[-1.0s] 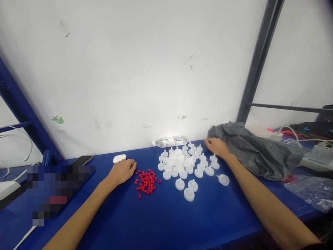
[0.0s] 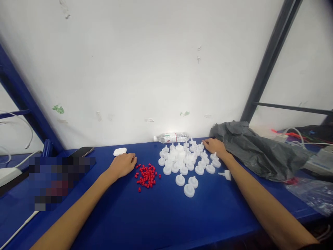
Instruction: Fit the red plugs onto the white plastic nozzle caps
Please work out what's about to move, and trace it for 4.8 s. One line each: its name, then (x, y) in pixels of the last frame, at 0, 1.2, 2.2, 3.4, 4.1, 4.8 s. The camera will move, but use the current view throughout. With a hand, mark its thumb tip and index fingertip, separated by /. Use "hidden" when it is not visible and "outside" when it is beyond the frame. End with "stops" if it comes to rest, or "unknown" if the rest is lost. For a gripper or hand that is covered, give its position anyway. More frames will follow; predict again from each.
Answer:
left hand: (136, 158)/(132, 164) (136, 158)/(133, 165) (136, 159)/(133, 165) (136, 165)/(135, 159) (138, 157)/(134, 162) (140, 164)/(137, 167)

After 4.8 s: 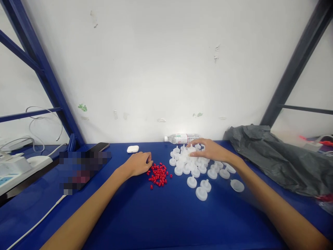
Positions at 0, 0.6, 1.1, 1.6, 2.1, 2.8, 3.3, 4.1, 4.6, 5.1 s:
white plastic nozzle cap: (191, 150) (178, 154) (177, 155) (176, 156) (171, 160) (152, 152) (149, 155) (152, 157) stops
white plastic nozzle cap: hidden hidden hidden hidden hidden hidden (191, 152) (188, 145) (178, 154) (176, 158)
small red plug: hidden (158, 153) (171, 154) (170, 156) hidden hidden hidden hidden hidden hidden
small red plug: hidden hidden hidden hidden hidden hidden hidden hidden (156, 155) (170, 157)
left hand: (151, 162)/(149, 164) (158, 154)/(160, 156) (169, 156)/(172, 155) (171, 156)/(171, 155) (171, 162)/(178, 157) (156, 149)/(156, 150) (154, 152)/(156, 155) (152, 159)/(147, 162) (156, 157)/(155, 160) (172, 156)/(173, 157)
right hand: (190, 153)/(187, 147) (177, 158)/(171, 147) (176, 158)/(172, 150) (177, 159)/(171, 150) (174, 163)/(167, 153) (187, 145)/(188, 145) (189, 154)/(190, 152) (185, 147)/(180, 138) (175, 159)/(170, 144) (173, 164)/(167, 149)

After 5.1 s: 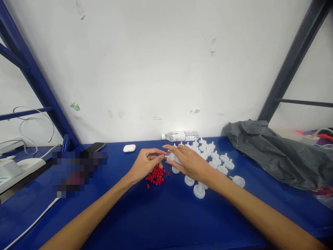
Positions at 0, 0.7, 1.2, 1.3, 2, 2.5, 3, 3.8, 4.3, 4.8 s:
white plastic nozzle cap: (171, 157) (168, 161) (155, 145) (144, 143) (139, 153) hidden hidden (139, 156) stops
white plastic nozzle cap: hidden hidden hidden hidden (181, 144) (175, 151) (172, 155) (171, 156) (169, 154) (154, 152)
small red plug: (165, 156) hidden hidden hidden (139, 149) stops
small red plug: hidden hidden hidden hidden hidden hidden (156, 162) (166, 155) (163, 154) (153, 156)
left hand: (167, 155)/(169, 156) (165, 162)/(173, 156) (158, 147)/(160, 141) (149, 142)/(150, 141) (142, 150)/(144, 150) (157, 161)/(161, 163) (157, 159)/(159, 161) (168, 154)/(168, 154) (164, 153)/(164, 161) (148, 148)/(142, 157)
right hand: (169, 163)/(163, 148) (166, 169)/(161, 153) (175, 150)/(171, 145) (180, 144)/(177, 144) (181, 144)/(180, 144) (170, 156)/(175, 149) (168, 162)/(174, 157) (168, 162)/(173, 158) (169, 161)/(169, 156) (169, 155)/(169, 151)

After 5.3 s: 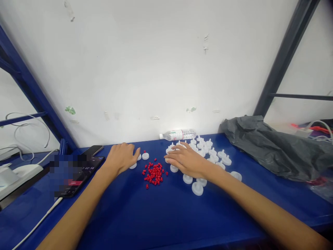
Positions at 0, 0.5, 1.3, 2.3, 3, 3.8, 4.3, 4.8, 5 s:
white plastic nozzle cap: (171, 152) (168, 158) (169, 154) (163, 157) (156, 157) (157, 159) stops
white plastic nozzle cap: (174, 168) (174, 168) (174, 168) (174, 168) (174, 168) (172, 171) (170, 158) stops
small red plug: (140, 158) (131, 160) stops
small red plug: hidden hidden (163, 153) (162, 156) (155, 151) stops
small red plug: hidden hidden hidden hidden hidden hidden (151, 163) (163, 155) (165, 157)
left hand: (140, 150)/(134, 156) (155, 160)/(156, 161) (160, 156)/(164, 153) (160, 156)/(163, 160) (152, 155)/(158, 152) (149, 161)/(152, 165) (148, 162)/(152, 165) (160, 156)/(165, 156) (164, 158)/(168, 158)
right hand: (168, 161)/(164, 161) (165, 165)/(164, 158) (168, 161)/(161, 151) (166, 161)/(162, 153) (169, 162)/(172, 162) (170, 169)/(171, 169) (171, 160)/(171, 161) (164, 167)/(166, 157) (165, 164)/(168, 158)

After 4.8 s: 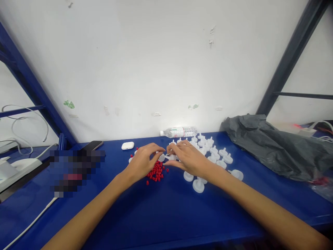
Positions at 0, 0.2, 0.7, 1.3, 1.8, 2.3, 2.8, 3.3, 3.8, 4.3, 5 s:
white plastic nozzle cap: (171, 157) (171, 157) (171, 154) (171, 151) (169, 152) (166, 154) (161, 157) (149, 152) (148, 153) (148, 152) hidden
white plastic nozzle cap: hidden hidden hidden hidden hidden hidden hidden (161, 158) (162, 157) (166, 156) (169, 153)
left hand: (161, 152)/(166, 153) (165, 154)/(169, 155) (166, 152)/(168, 153) (165, 151)/(166, 151) (161, 151)/(164, 157) (162, 152)/(160, 163) (162, 151)/(159, 163) (147, 148)/(141, 158) (150, 150)/(145, 154) (151, 150)/(150, 148) (153, 157)/(154, 158)
right hand: (165, 163)/(168, 154) (166, 161)/(169, 155) (165, 159)/(170, 153) (167, 157)/(166, 149) (166, 159)/(166, 149) (165, 161)/(166, 155) (165, 159)/(162, 156) (168, 157)/(163, 155) (164, 166)/(159, 160) (166, 162)/(164, 156) (168, 157)/(164, 150)

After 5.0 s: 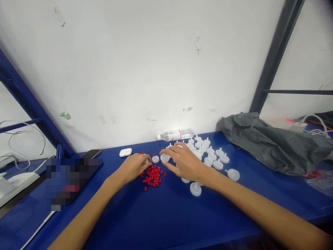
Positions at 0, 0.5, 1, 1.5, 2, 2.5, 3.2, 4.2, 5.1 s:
white plastic nozzle cap: (165, 158) (164, 159) (164, 159) (164, 157) (165, 160) (149, 153) (142, 158) (140, 163) (143, 157)
small red plug: (150, 163) (157, 154) (157, 157) (158, 156) (158, 159) (149, 158) (138, 158) (144, 155) hidden
left hand: (151, 162)/(152, 164) (157, 156)/(159, 155) (159, 157)/(159, 158) (159, 156)/(161, 158) (161, 158)/(161, 167) (146, 148)/(145, 152) (139, 160)/(140, 163) (142, 166)/(145, 167) (148, 156)/(150, 157)
right hand: (164, 161)/(160, 155) (163, 164)/(159, 155) (162, 164)/(161, 155) (164, 162)/(161, 155) (166, 164)/(161, 156) (166, 155)/(161, 148) (168, 159)/(166, 163) (171, 158)/(162, 155) (165, 163)/(162, 156)

